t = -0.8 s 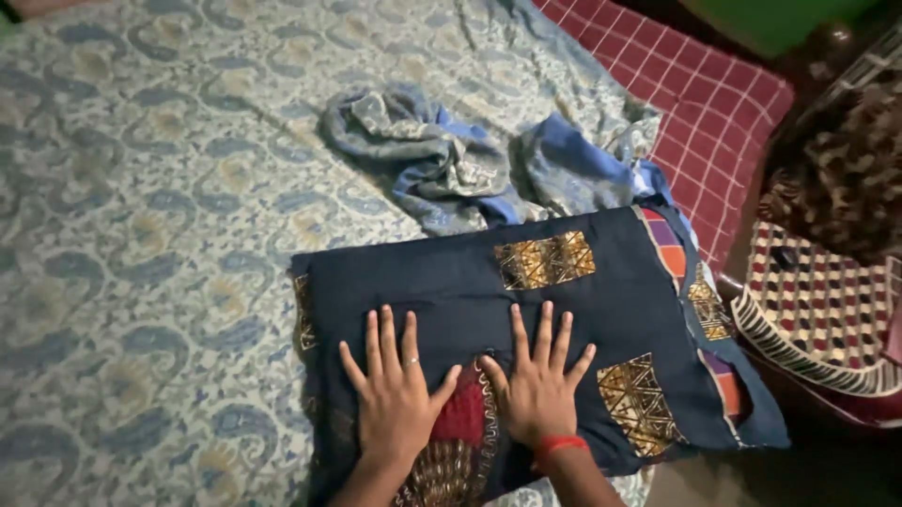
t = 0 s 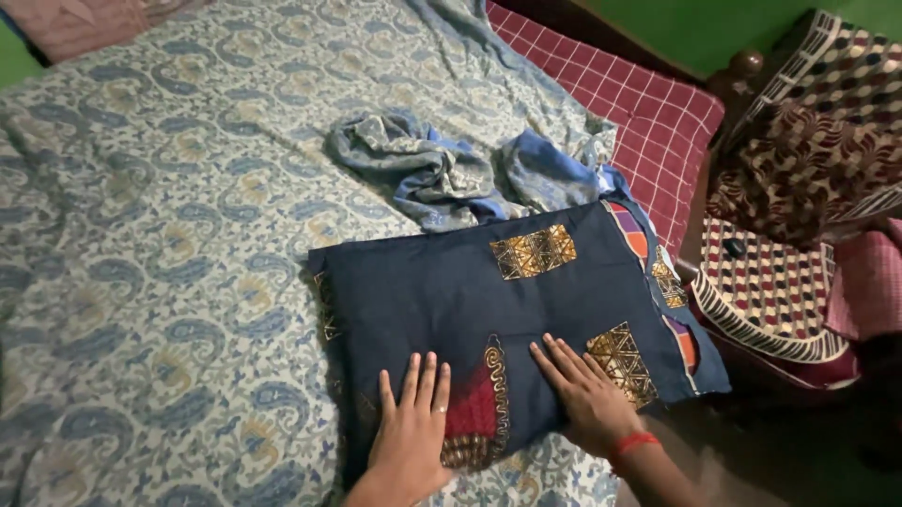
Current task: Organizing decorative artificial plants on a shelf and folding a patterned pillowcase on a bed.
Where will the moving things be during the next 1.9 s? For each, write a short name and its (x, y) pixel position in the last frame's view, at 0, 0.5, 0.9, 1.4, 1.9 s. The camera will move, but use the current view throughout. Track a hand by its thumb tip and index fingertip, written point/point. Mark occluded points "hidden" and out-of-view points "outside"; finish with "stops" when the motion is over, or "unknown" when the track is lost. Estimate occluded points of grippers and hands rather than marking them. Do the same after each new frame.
navy patterned pillow in pillowcase: (507, 338) (532, 330) (540, 322) (546, 330) (549, 343)
left hand: (453, 470)/(441, 366) (455, 381)/(437, 346) (453, 358)/(467, 243) (444, 274)/(455, 244) (432, 376)/(431, 302)
right hand: (571, 414)/(532, 342) (590, 360)/(578, 320) (623, 276)/(610, 262) (649, 401)/(676, 306) (646, 331)/(658, 295)

